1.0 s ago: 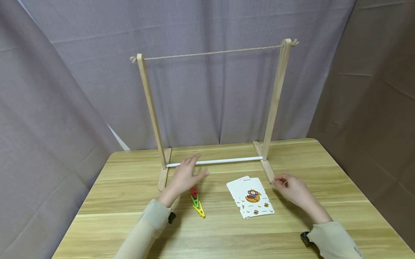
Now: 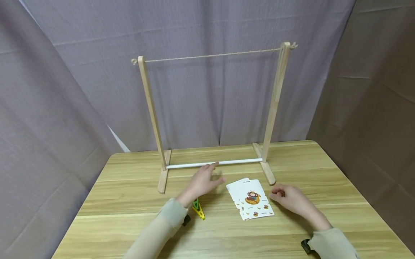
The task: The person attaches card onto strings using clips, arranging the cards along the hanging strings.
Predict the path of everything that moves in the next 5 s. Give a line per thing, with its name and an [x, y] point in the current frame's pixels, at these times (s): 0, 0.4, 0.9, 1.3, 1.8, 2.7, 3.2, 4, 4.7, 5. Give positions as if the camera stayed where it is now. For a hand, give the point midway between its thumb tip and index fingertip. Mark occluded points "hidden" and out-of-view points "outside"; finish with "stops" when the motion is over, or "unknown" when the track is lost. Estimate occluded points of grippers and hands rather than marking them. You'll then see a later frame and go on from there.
left hand: [229, 169] [228, 171] [226, 172] [220, 174] [214, 185] [202, 190] [202, 192] [199, 194] stops
right hand: [276, 193] [273, 195] [269, 197] [269, 200] [270, 199] [270, 199] [270, 195] [270, 196] [271, 199] [271, 200]

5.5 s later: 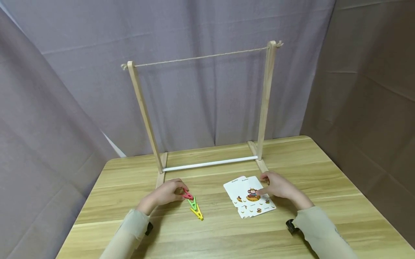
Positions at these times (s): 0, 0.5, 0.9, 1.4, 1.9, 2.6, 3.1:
white card with monkey picture: [255, 195] [255, 195] [255, 195] [255, 194] [254, 194] [255, 191] [256, 186]
right hand: [264, 186] [258, 181] [254, 182] [254, 185] [254, 184] [257, 177] [259, 169]

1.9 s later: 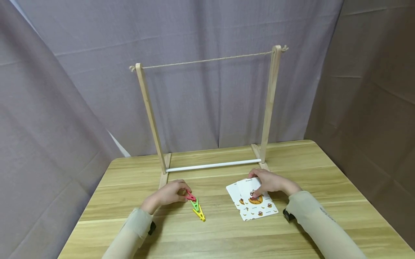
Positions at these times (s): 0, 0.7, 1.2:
white card with monkey picture: [257, 197] [258, 194] [259, 189]
right hand: [257, 187] [260, 180] [262, 171]

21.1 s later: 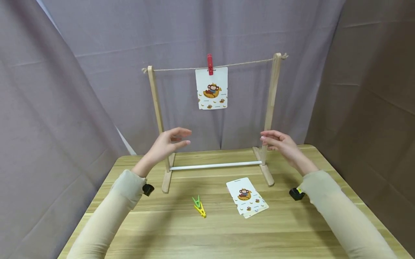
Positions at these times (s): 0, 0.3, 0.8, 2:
left hand: [198, 137] [196, 145] [195, 155] [198, 179]
right hand: [268, 136] [267, 143] [267, 150] [272, 165]

